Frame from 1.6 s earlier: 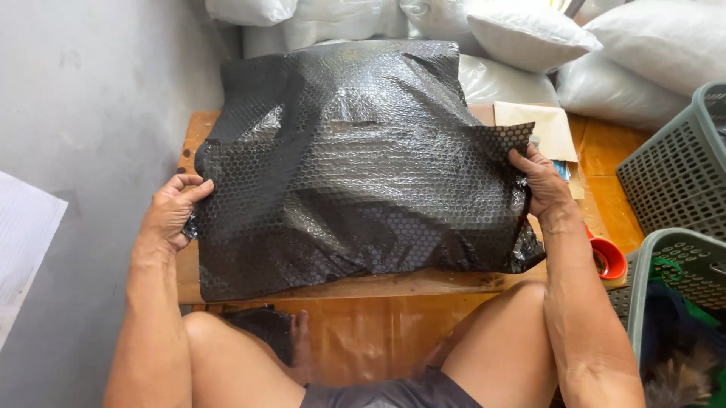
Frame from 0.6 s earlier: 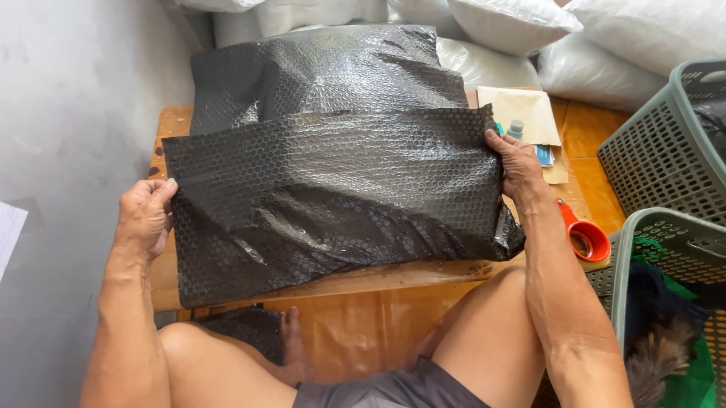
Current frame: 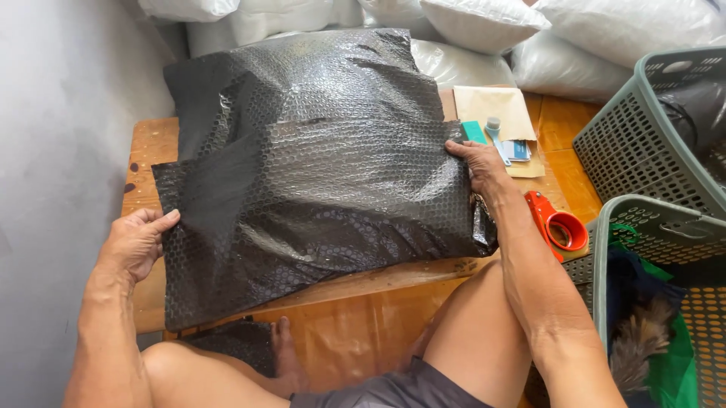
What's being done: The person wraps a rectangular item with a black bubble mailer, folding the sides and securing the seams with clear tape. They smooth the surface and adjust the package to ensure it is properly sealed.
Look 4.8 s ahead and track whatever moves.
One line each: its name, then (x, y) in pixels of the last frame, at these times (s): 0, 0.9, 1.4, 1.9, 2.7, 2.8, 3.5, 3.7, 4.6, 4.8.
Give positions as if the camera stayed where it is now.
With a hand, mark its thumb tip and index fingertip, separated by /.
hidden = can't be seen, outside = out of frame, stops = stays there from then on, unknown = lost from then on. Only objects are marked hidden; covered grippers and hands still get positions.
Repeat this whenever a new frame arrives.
black bubble wrap sheet: (318, 176) (321, 173) (317, 178) (309, 188) (312, 205) (311, 205) (315, 208) (318, 207) (320, 205) (320, 199)
pillow in navy and clear bag: hidden hidden hidden (234, 257) (314, 250) (318, 249) (324, 250) (323, 249) (341, 249) (341, 249)
left hand: (177, 214)/(162, 222) (173, 208)/(165, 213) (180, 232)/(178, 231) (161, 376)/(161, 318) (228, 316)/(188, 307) (220, 319)/(189, 306) (216, 330)/(212, 316) (224, 334)/(205, 320) unknown
right hand: (445, 144)/(454, 145) (451, 137)/(460, 138) (454, 164)/(459, 160) (527, 196)/(516, 160) (349, 277)/(309, 243) (357, 260)/(312, 243) (355, 254)/(316, 242) (352, 294)/(322, 246) (480, 317)/(479, 327) (488, 251)/(477, 252)

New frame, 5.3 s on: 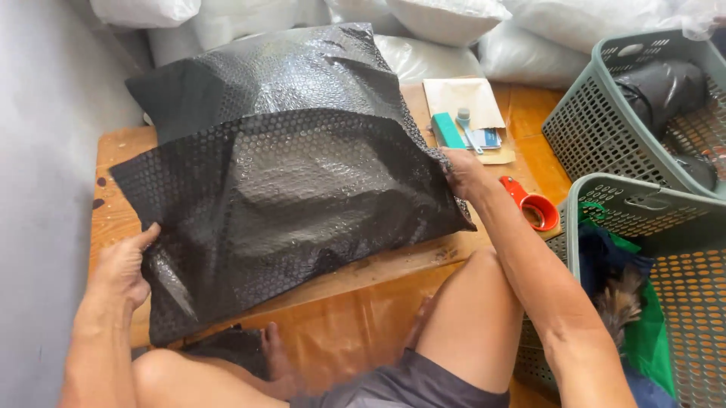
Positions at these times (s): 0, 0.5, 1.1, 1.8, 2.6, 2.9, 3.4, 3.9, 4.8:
black bubble wrap sheet: (295, 181) (302, 171) (282, 170) (295, 165) stops
left hand: (159, 223)/(157, 227) (152, 201)/(142, 211) (132, 202)/(116, 194) (133, 192)/(128, 196) (134, 190)/(126, 196) (138, 194)/(115, 200) (137, 197)/(127, 200) (133, 195)/(124, 201) (121, 190)/(103, 196)
right hand: (432, 155)/(428, 154) (420, 119)/(419, 120) (404, 114)/(409, 107) (414, 102)/(422, 105) (420, 121)/(425, 121) (425, 125)/(430, 118) (424, 116)/(433, 99) (416, 108)/(417, 109) (421, 101)/(428, 98)

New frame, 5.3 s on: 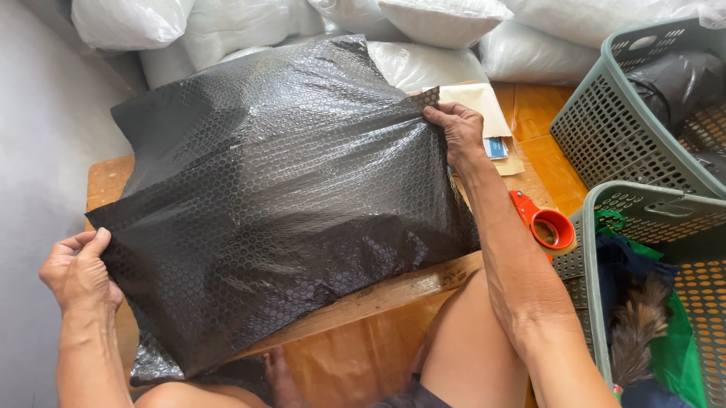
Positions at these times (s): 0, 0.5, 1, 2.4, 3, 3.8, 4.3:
left hand: (105, 229)/(93, 238) (102, 222)/(98, 225) (100, 222)/(76, 230) (117, 222)/(103, 213) (144, 297)/(140, 268) (154, 334)/(151, 297) (140, 285)/(155, 287)
right hand: (422, 111)/(432, 106) (423, 110)/(433, 106) (427, 104)/(443, 99) (427, 148)/(428, 128) (428, 146)/(430, 133) (445, 202)/(446, 166) (419, 185)/(445, 131)

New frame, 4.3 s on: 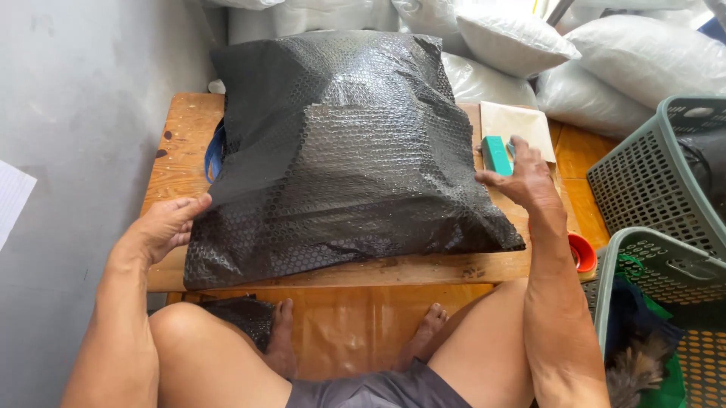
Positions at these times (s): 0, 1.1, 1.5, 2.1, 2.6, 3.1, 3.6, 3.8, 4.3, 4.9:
black bubble wrap sheet: (346, 159) (329, 154) (332, 160) (337, 162) (352, 165) (348, 169) (347, 165) (346, 165) (351, 164) (356, 178)
left hand: (208, 199)/(214, 207) (215, 168)/(204, 167) (210, 169)/(203, 166) (207, 176)/(201, 191) (231, 207)/(238, 208) (216, 174)/(210, 170) (216, 167)/(217, 164) (213, 162)/(207, 171) (189, 149)/(180, 155) (202, 159)/(191, 166)
right hand: (471, 177)/(505, 137) (328, 202)/(331, 151) (328, 204)/(332, 153) (438, 152)/(466, 122) (481, 203)/(481, 204) (468, 157)/(467, 159) (459, 141)/(460, 141) (473, 133)/(472, 131) (502, 121)/(500, 120) (492, 152)/(490, 151)

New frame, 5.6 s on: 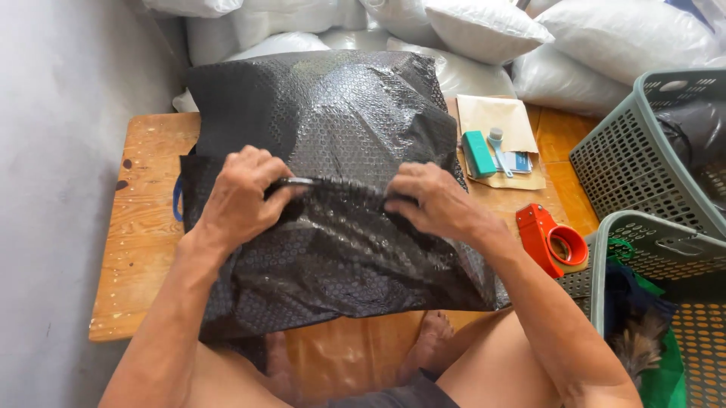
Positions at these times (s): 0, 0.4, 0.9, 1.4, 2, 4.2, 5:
black bubble wrap sheet: (329, 193) (330, 217) (325, 208) (332, 204) (325, 210) (311, 200) (331, 190)
pillow in navy and clear bag: (178, 198) (178, 198) (331, 290) (337, 277) (337, 280) hidden (192, 167)
left hand: (303, 193)/(290, 181) outside (364, 373)/(355, 323) (366, 361)/(353, 315) (358, 354)/(340, 308) (122, 144)/(101, 144) (175, 157)/(201, 167)

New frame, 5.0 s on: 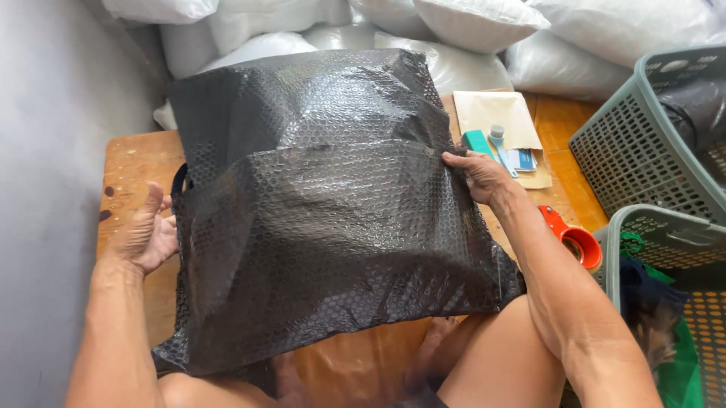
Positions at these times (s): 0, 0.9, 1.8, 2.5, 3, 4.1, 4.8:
left hand: (157, 185)/(188, 191) (204, 224)/(194, 243) (131, 205)/(109, 198) (129, 202)/(120, 208) (143, 202)/(134, 209) (127, 192)/(102, 193) (149, 201)/(151, 185)
right hand: (442, 156)/(445, 153) (447, 153)/(450, 150) (472, 140)/(477, 134) (470, 139)/(475, 135) (466, 139)/(476, 135) (471, 129)/(477, 131) (467, 131)/(475, 139)

